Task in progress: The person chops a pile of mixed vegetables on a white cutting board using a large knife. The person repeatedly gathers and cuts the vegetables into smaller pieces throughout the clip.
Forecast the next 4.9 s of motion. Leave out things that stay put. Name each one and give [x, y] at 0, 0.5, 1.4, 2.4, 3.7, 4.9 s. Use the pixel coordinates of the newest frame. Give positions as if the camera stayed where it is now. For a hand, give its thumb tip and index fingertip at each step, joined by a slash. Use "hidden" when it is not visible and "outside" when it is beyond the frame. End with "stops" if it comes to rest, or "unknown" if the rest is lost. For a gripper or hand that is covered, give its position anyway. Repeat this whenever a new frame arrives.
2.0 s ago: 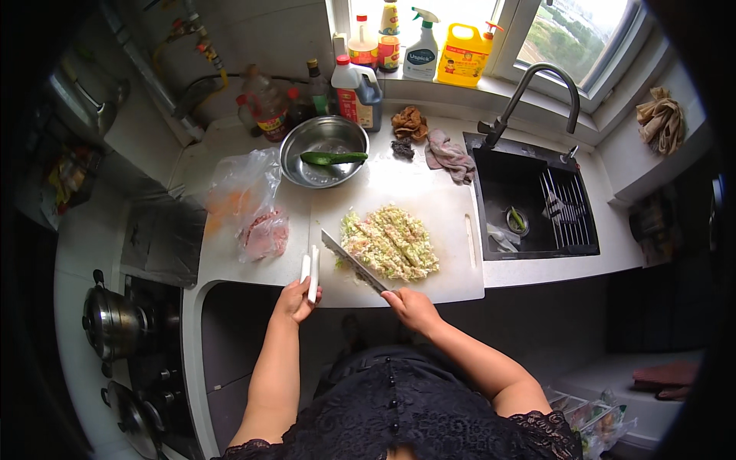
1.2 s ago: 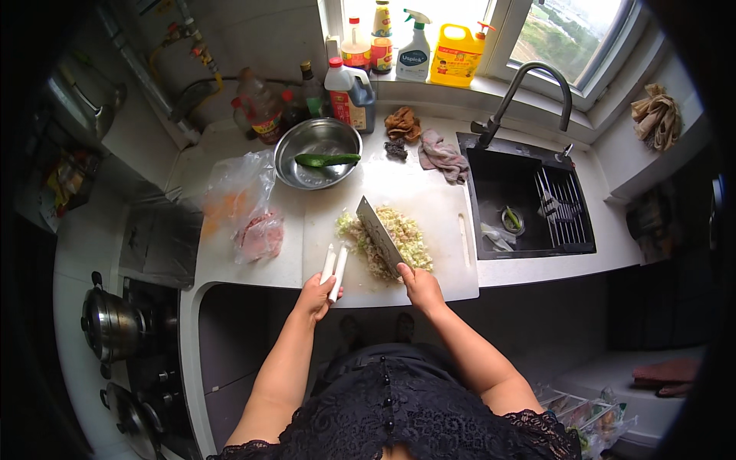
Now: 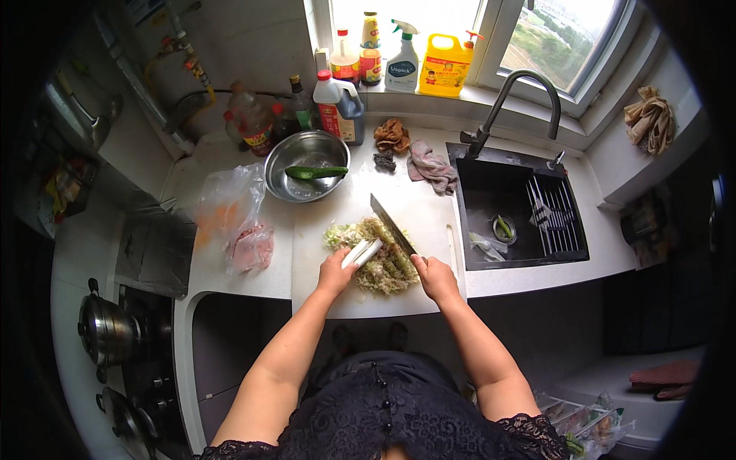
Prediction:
large kitchen cleaver: [392, 227] [394, 236] [379, 235] [377, 229] [364, 228] [366, 231]
left hand: [354, 264]/[347, 249] [359, 272]/[354, 253] [362, 270]/[362, 253] [353, 275]/[357, 250] [352, 274]/[356, 262] [348, 265]/[343, 249]
right hand: [414, 257]/[426, 270] [414, 263]/[426, 275] [401, 261]/[413, 275] [401, 260]/[414, 275] [387, 259]/[400, 275] [391, 262]/[404, 277]

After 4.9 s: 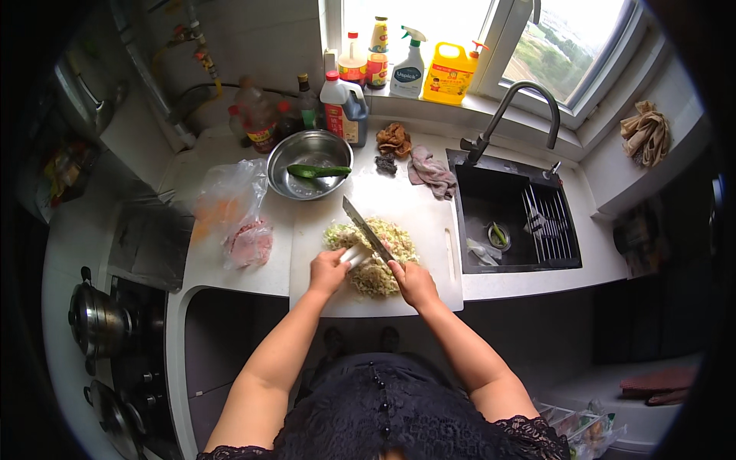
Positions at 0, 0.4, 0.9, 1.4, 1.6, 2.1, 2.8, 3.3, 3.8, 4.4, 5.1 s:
large kitchen cleaver: [367, 231] [372, 238] [371, 234] [367, 236] [374, 239] [377, 238] [377, 240] [383, 231] [379, 238] [368, 238] [375, 228]
white scallion stalks: [353, 256] [329, 266] [324, 267] [322, 264] stops
left hand: [347, 264]/[343, 248] [324, 275]/[318, 262] stops
right hand: [391, 262]/[402, 277] [394, 264]/[408, 277] [393, 264]/[406, 278] [391, 266]/[406, 278] [395, 267]/[410, 277] [398, 265]/[407, 266] [400, 265]/[406, 265] [401, 260]/[407, 262] [400, 264]/[406, 265] [391, 268]/[398, 267] [398, 260]/[404, 261]

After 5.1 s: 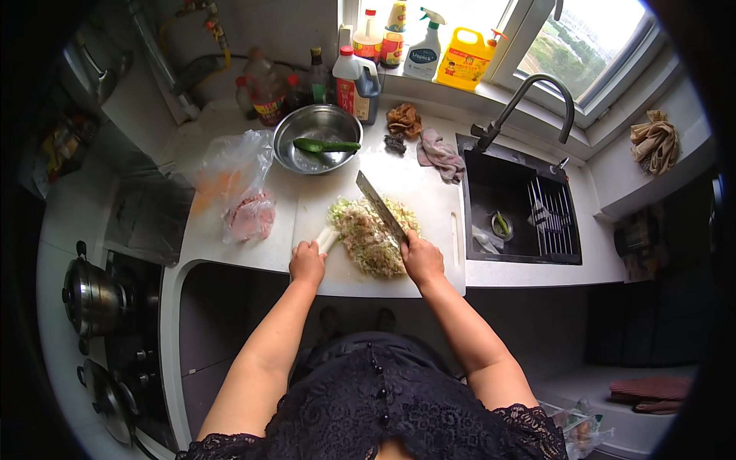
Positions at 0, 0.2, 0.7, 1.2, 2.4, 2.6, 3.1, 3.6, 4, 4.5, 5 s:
large kitchen cleaver: [382, 207] [383, 216] [381, 219] [376, 211] [381, 212] [384, 217] [378, 216] [369, 216] [372, 209] [387, 211] [394, 207]

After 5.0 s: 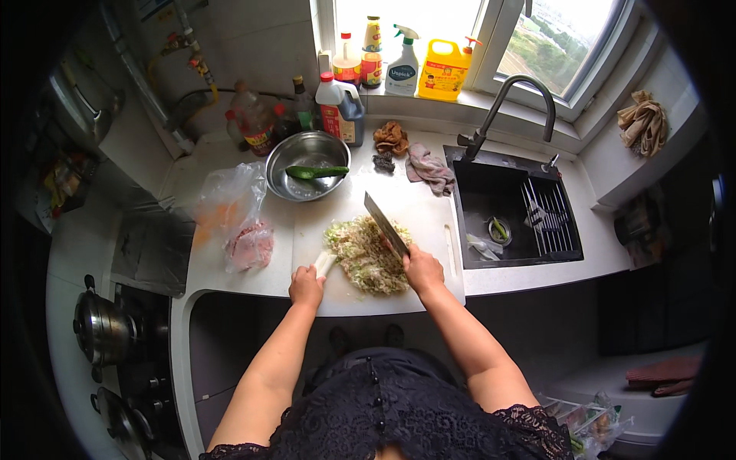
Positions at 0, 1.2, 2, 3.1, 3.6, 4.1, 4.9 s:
large kitchen cleaver: [386, 225] [360, 231] [362, 241] [371, 239] [354, 254] [363, 246] [350, 241]
right hand: [405, 255]/[411, 255] [388, 258]/[393, 258] [388, 259]/[395, 258] [396, 263]/[402, 263] [384, 279]/[391, 279] [390, 265]/[397, 265] [377, 267]/[384, 267]

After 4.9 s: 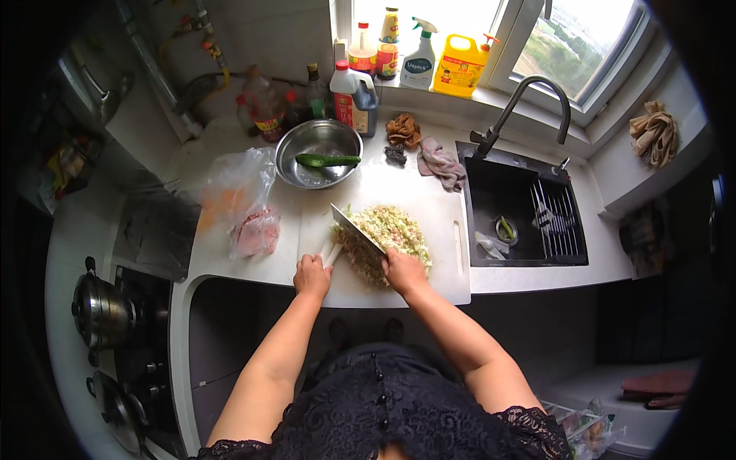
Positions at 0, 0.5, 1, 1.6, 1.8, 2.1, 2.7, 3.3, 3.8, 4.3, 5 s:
large kitchen cleaver: [358, 231] [366, 228] [377, 222] [380, 226] [383, 241] [393, 294] [382, 269] [377, 231] [374, 239] [380, 227] [363, 228]
right hand: [384, 259]/[391, 259] [392, 259]/[398, 259] [403, 253]/[409, 253] [406, 255]/[413, 256] [416, 264]/[423, 264] [442, 299]/[444, 298] [426, 269]/[432, 272] [411, 253]/[418, 253] [400, 281]/[413, 278] [402, 255]/[411, 269] [385, 259]/[397, 276]

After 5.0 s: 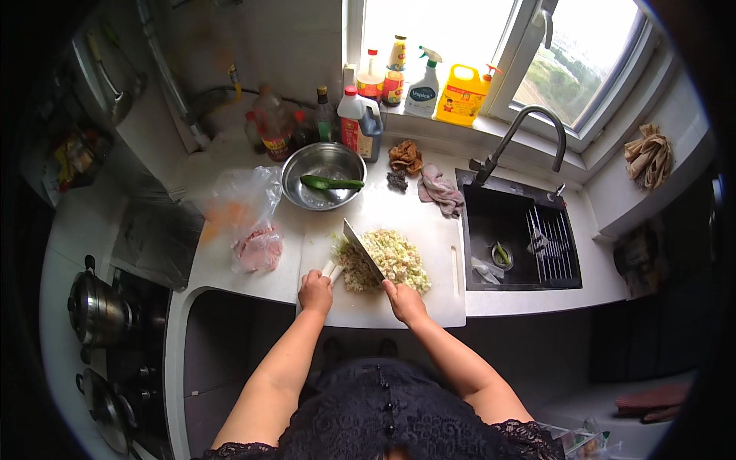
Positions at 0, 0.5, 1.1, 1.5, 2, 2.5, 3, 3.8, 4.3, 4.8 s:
large kitchen cleaver: [363, 251] [353, 250] [348, 250] [356, 252] [368, 242] [363, 250] [344, 248] [365, 250] [376, 250] [374, 244]
right hand: [385, 281]/[395, 298] [378, 282]/[389, 299] [372, 281]/[383, 297] [375, 282]/[387, 298] [389, 277]/[397, 294] [382, 281]/[392, 294] [367, 282]/[378, 296] [387, 277]/[396, 294] [393, 279]/[401, 296] [392, 279]/[400, 294]

